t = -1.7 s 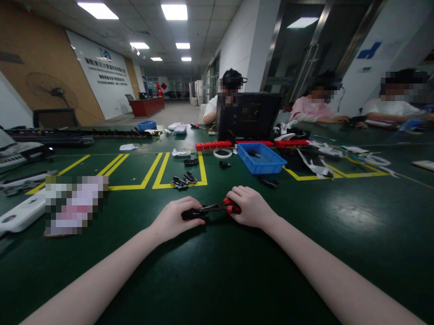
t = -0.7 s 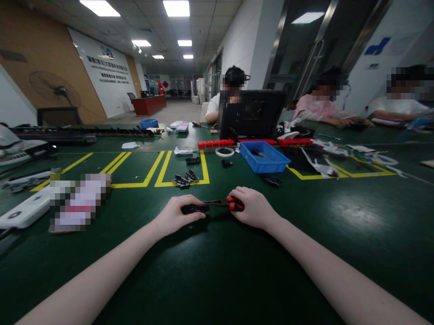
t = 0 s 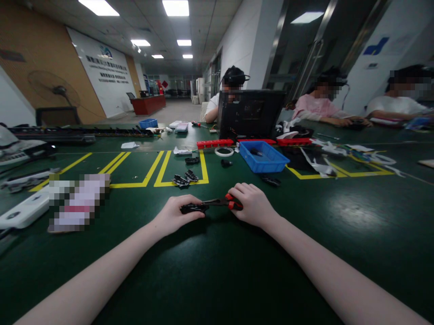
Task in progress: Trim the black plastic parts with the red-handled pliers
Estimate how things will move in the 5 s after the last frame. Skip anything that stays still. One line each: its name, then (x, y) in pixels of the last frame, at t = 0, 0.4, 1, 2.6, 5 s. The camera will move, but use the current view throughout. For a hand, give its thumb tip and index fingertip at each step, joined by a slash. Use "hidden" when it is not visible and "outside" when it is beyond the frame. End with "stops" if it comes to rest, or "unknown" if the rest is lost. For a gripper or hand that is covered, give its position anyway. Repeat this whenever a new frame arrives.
red-handled pliers: (228, 202) (228, 204) (245, 185) (232, 201) (227, 191)
black plastic part: (193, 208) (194, 209) (194, 205) (192, 202) (186, 201)
left hand: (203, 214)/(204, 206) (202, 214)/(206, 203) (201, 209)/(203, 199) (200, 207)/(201, 197) (227, 266)/(223, 259)
right hand: (232, 205)/(229, 197) (231, 207)/(229, 200) (238, 188)/(230, 185) (228, 212)/(228, 195) (231, 197)/(235, 183)

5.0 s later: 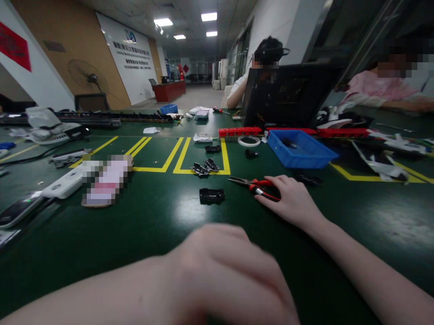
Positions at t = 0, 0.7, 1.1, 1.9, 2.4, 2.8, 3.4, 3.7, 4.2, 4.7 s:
red-handled pliers: (254, 186) (256, 188) (255, 192) (254, 195) (254, 196) (254, 199) (255, 200) (255, 200) (257, 198) (254, 201)
black plastic part: (212, 195) (214, 198) (214, 197) (213, 198) (213, 198) (214, 200) (222, 201) (222, 201) (220, 202) (218, 206)
left hand: (266, 289)/(256, 273) (219, 204)/(222, 195) (218, 198)/(223, 192) (218, 199)/(226, 190) (218, 199)/(225, 190) (221, 207)/(227, 193) (220, 204)/(229, 195) (220, 203)/(229, 198) (220, 205)/(230, 201) (223, 211)/(226, 204)
right hand: (258, 194)/(263, 178) (261, 196)/(264, 181) (260, 201)/(261, 185) (259, 203)/(261, 187) (258, 204)/(260, 189) (258, 207)/(262, 196) (266, 213)/(262, 196) (266, 213)/(262, 195) (276, 207)/(262, 191) (272, 208)/(261, 194)

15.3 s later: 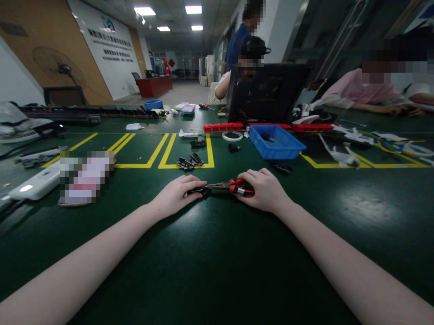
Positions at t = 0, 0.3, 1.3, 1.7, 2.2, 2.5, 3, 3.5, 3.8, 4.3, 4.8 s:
right hand: (236, 192)/(238, 181) (234, 194)/(237, 180) (239, 193)/(239, 181) (239, 193)/(238, 183) (238, 193)/(238, 183) (239, 193)/(239, 182) (233, 193)/(238, 180) (235, 192)/(237, 168) (237, 191)/(239, 165) (239, 189)/(239, 175) (237, 192)/(238, 178)

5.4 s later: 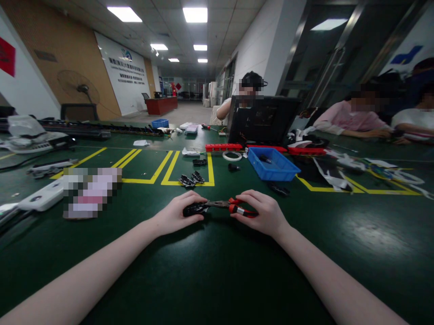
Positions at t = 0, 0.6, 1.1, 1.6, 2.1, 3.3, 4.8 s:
left hand: (202, 216)/(209, 202) (200, 212)/(208, 200) (200, 211)/(211, 197) (201, 213)/(206, 203) (201, 212)/(203, 205) stops

